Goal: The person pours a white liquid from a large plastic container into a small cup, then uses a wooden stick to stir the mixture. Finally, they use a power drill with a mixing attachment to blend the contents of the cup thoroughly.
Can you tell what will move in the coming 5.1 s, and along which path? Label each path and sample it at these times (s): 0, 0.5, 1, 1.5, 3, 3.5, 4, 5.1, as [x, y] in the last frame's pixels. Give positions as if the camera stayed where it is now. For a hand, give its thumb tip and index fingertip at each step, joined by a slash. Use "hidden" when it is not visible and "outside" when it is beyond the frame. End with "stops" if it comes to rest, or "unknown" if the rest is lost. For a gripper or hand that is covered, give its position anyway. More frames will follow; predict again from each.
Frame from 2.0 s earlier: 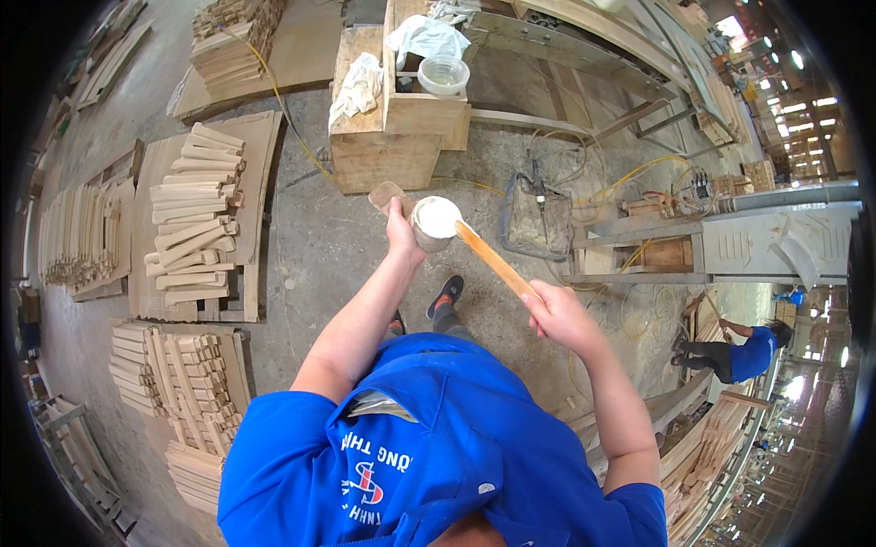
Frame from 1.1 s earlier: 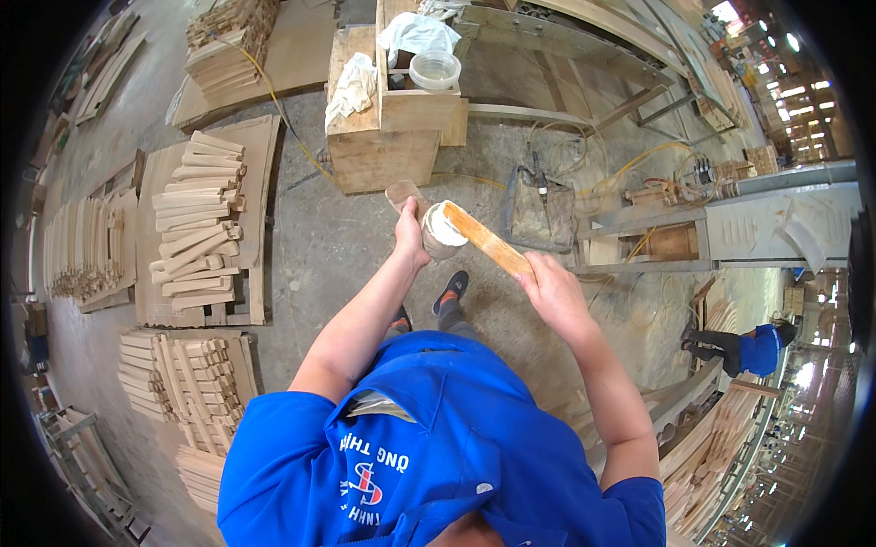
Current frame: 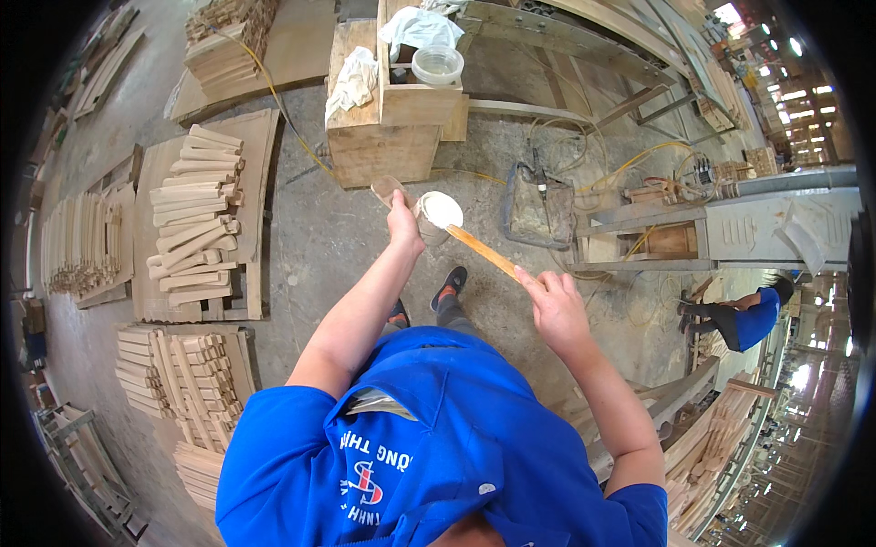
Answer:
small white cup: [438, 216] [445, 214] [453, 215] [504, 223] [389, 169] [514, 211] [515, 168] [499, 176]
flat wooden stick: [490, 256] [494, 272] [507, 288] [535, 271] [393, 43] [397, 47] hidden hidden
air drill with mixing attachment: [539, 178] [539, 178] [539, 178] [539, 178] [539, 178] [539, 178] [539, 178] [589, 166]
flat translucent plastic scraper: [387, 189] [391, 180] [407, 172] [483, 165] [363, 141] [494, 181] [505, 149] [485, 155]
left hand: [392, 188]/[411, 193] [397, 184]/[417, 191] [415, 178]/[433, 185] [489, 174]/[503, 186] [370, 146]/[390, 146] [500, 188]/[512, 193] [505, 153]/[517, 155] [489, 157]/[496, 164]
right hand: [537, 300]/[519, 272] [517, 295]/[509, 277] [531, 304]/[516, 295] [575, 283]/[552, 280] [430, 57]/[429, 50] [570, 219]/[572, 211] [534, 189]/[551, 180] [596, 164]/[589, 155]

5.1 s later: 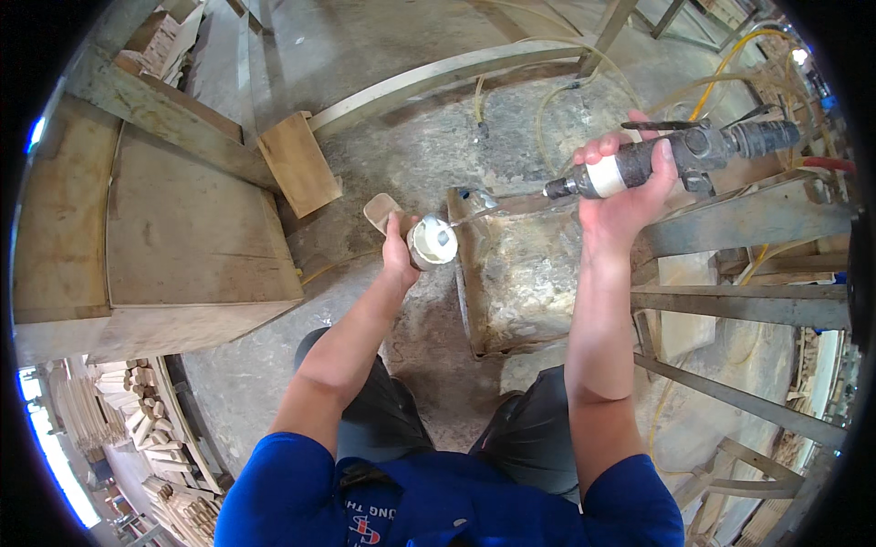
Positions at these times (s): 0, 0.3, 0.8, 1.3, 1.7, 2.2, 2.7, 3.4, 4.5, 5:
small white cup: [431, 242] [432, 237] [458, 256] [478, 262] [462, 266] [461, 263] [460, 267] [457, 275] [469, 275] [475, 276]
air drill with mixing attachment: [643, 164] [605, 150] [588, 177] [633, 183] [617, 177] [628, 186] [630, 186] [630, 189] [622, 194] [619, 198]
flat translucent plastic scraper: [382, 212] [377, 211] [412, 219] [439, 216] [426, 220] [425, 218] [432, 223] [458, 233] [455, 223] [458, 223]
left hand: [391, 214]/[418, 217] [387, 213]/[418, 213] [425, 221]/[456, 230] [430, 223]/[455, 233] [434, 225]/[461, 239] [434, 222]/[464, 239] [440, 229]/[471, 246] [453, 234]/[479, 261] [453, 227]/[479, 249] [455, 230]/[478, 246]
right hand: [664, 145]/[629, 115] [595, 131]/[566, 104] [636, 183]/[558, 158] [662, 178]/[589, 162] [652, 173]/[585, 165] [669, 183]/[596, 167] [676, 184]/[596, 168] [688, 189]/[590, 169] [687, 204]/[584, 172] [702, 204]/[596, 170]

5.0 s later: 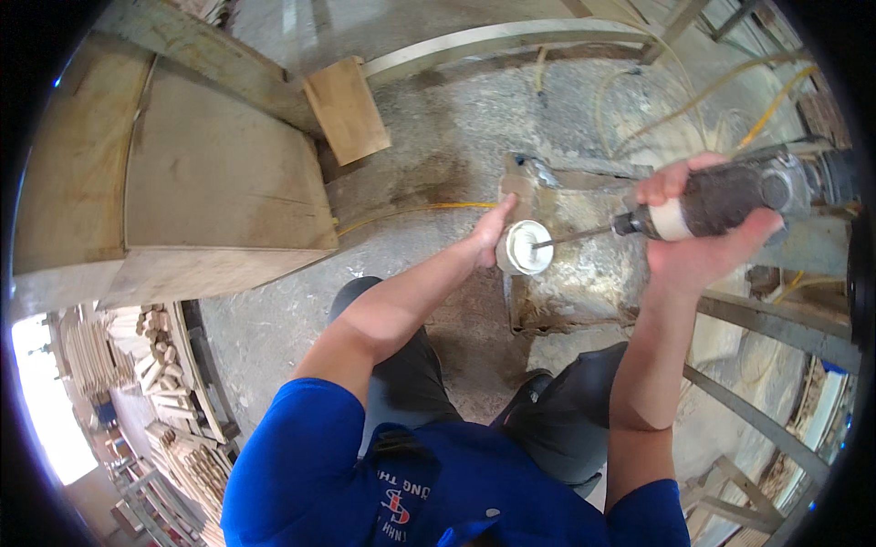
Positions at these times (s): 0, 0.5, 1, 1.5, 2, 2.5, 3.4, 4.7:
small white cup: [526, 248] [526, 247] [522, 250] [522, 248] [522, 249] [520, 248] [519, 241] [504, 232]
right hand: [782, 227]/[695, 167] [789, 246]/[702, 172] [785, 225]/[696, 169] [785, 228]/[700, 164] [784, 226]/[699, 167] [781, 223]/[695, 166] [787, 230]/[710, 166] [774, 207]/[717, 164]

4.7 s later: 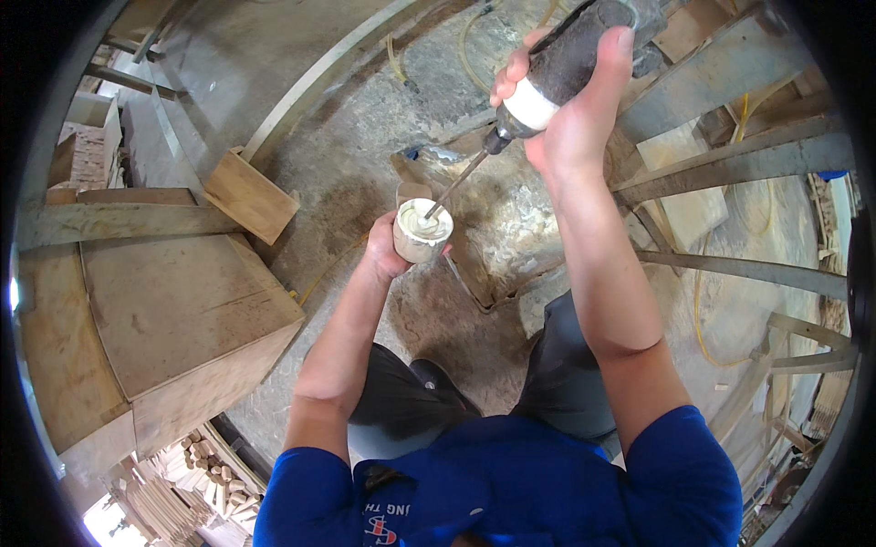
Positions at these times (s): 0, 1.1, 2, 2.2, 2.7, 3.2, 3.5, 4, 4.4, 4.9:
small white cup: [422, 230] [397, 247] [409, 251] [409, 251] [394, 234] [354, 216] [383, 221] [404, 235] [414, 239] [389, 250]
air drill with mixing attachment: [567, 62] [521, 67] [548, 72] [550, 73] [552, 91] [522, 121] [546, 113] [550, 97] [569, 100] [484, 109]
flat translucent plastic scraper: [415, 193] [402, 208] [409, 205] [409, 205] [385, 198] [308, 191] [351, 177] [387, 186] [406, 192] [375, 208]
left hand: [403, 209]/[432, 205] [385, 223]/[410, 223] [393, 223]/[422, 225] [394, 224]/[422, 225] [373, 219]/[400, 207] [325, 206]/[333, 193] [352, 203]/[370, 196] [384, 210]/[402, 208] [396, 214]/[416, 213] [371, 227]/[393, 221]
right hand: [629, 35]/[531, 41] [554, 32]/[466, 65] [606, 34]/[521, 46] [613, 34]/[525, 45] [620, 75]/[512, 66] [617, 126]/[458, 90] [652, 121]/[494, 77] [664, 95]/[500, 80] [682, 108]/[514, 78] [555, 96]/[419, 87]

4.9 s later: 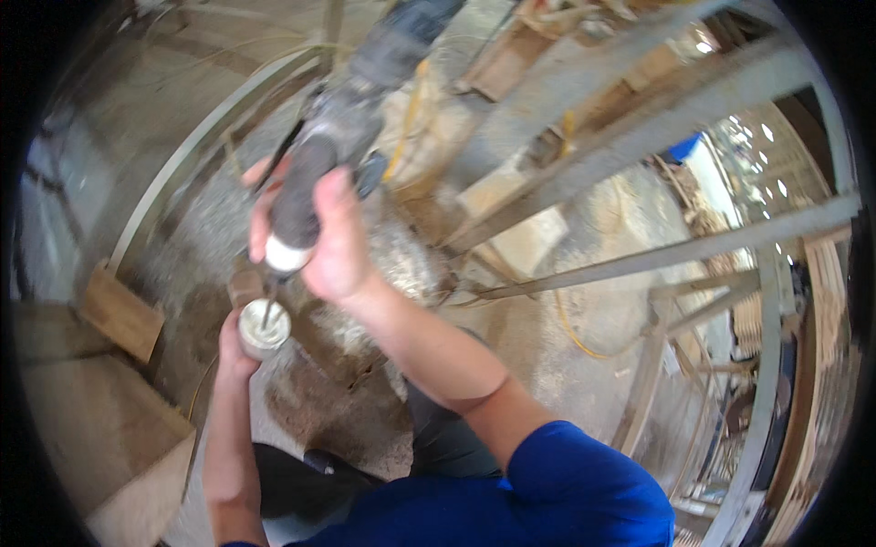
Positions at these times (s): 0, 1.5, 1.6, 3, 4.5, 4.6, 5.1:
small white cup: [264, 328] [259, 324] [259, 323] [246, 306] [291, 327] [294, 329] [316, 356]
air drill with mixing attachment: [308, 189] [316, 181] [318, 181] [330, 232] [362, 180] [354, 181] [321, 197]
flat translucent plastic scraper: [246, 287] [239, 286] [239, 285] [203, 291] [269, 284] [270, 291] [282, 331]
left hand: [245, 306]/[264, 299] [243, 304]/[259, 299] [244, 304]/[259, 299] [216, 301]/[228, 284] [267, 303]/[286, 301] [272, 310]/[293, 306] [292, 344]/[309, 333]
right hand: [360, 168]/[260, 172] [330, 178]/[276, 202] [331, 182]/[276, 203] [416, 239]/[279, 219] [441, 133]/[316, 171] [435, 132]/[313, 176] [371, 137]/[287, 198]

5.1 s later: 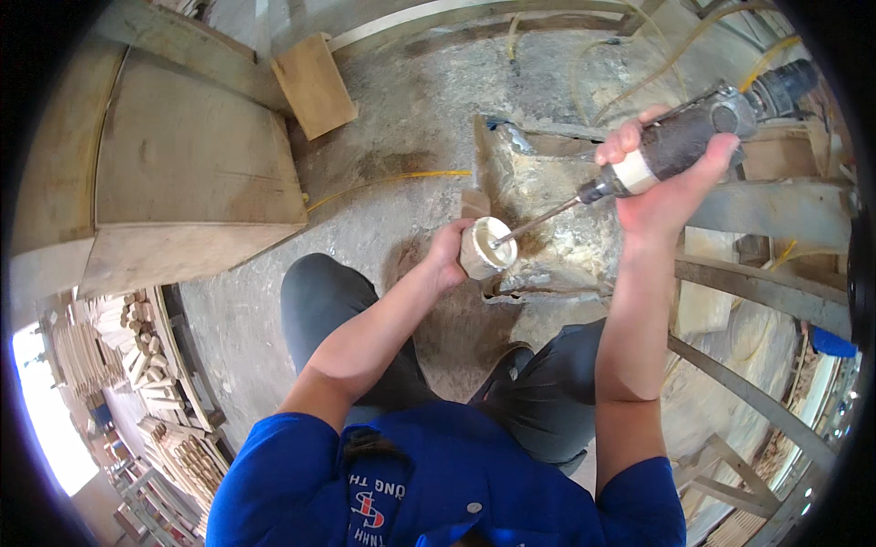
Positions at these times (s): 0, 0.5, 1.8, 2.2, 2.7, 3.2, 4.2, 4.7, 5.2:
air drill with mixing attachment: [676, 145] [696, 152] [694, 145] [699, 148] [698, 147] [696, 149] [672, 142] [672, 138] [662, 130]
right hand: [739, 147]/[650, 119] [745, 148]/[675, 124] [741, 145]/[672, 121] [750, 154]/[677, 123] [748, 151]/[673, 121] [748, 152]/[672, 119] [725, 129]/[668, 114] [726, 127]/[665, 111] [704, 123]/[644, 110]

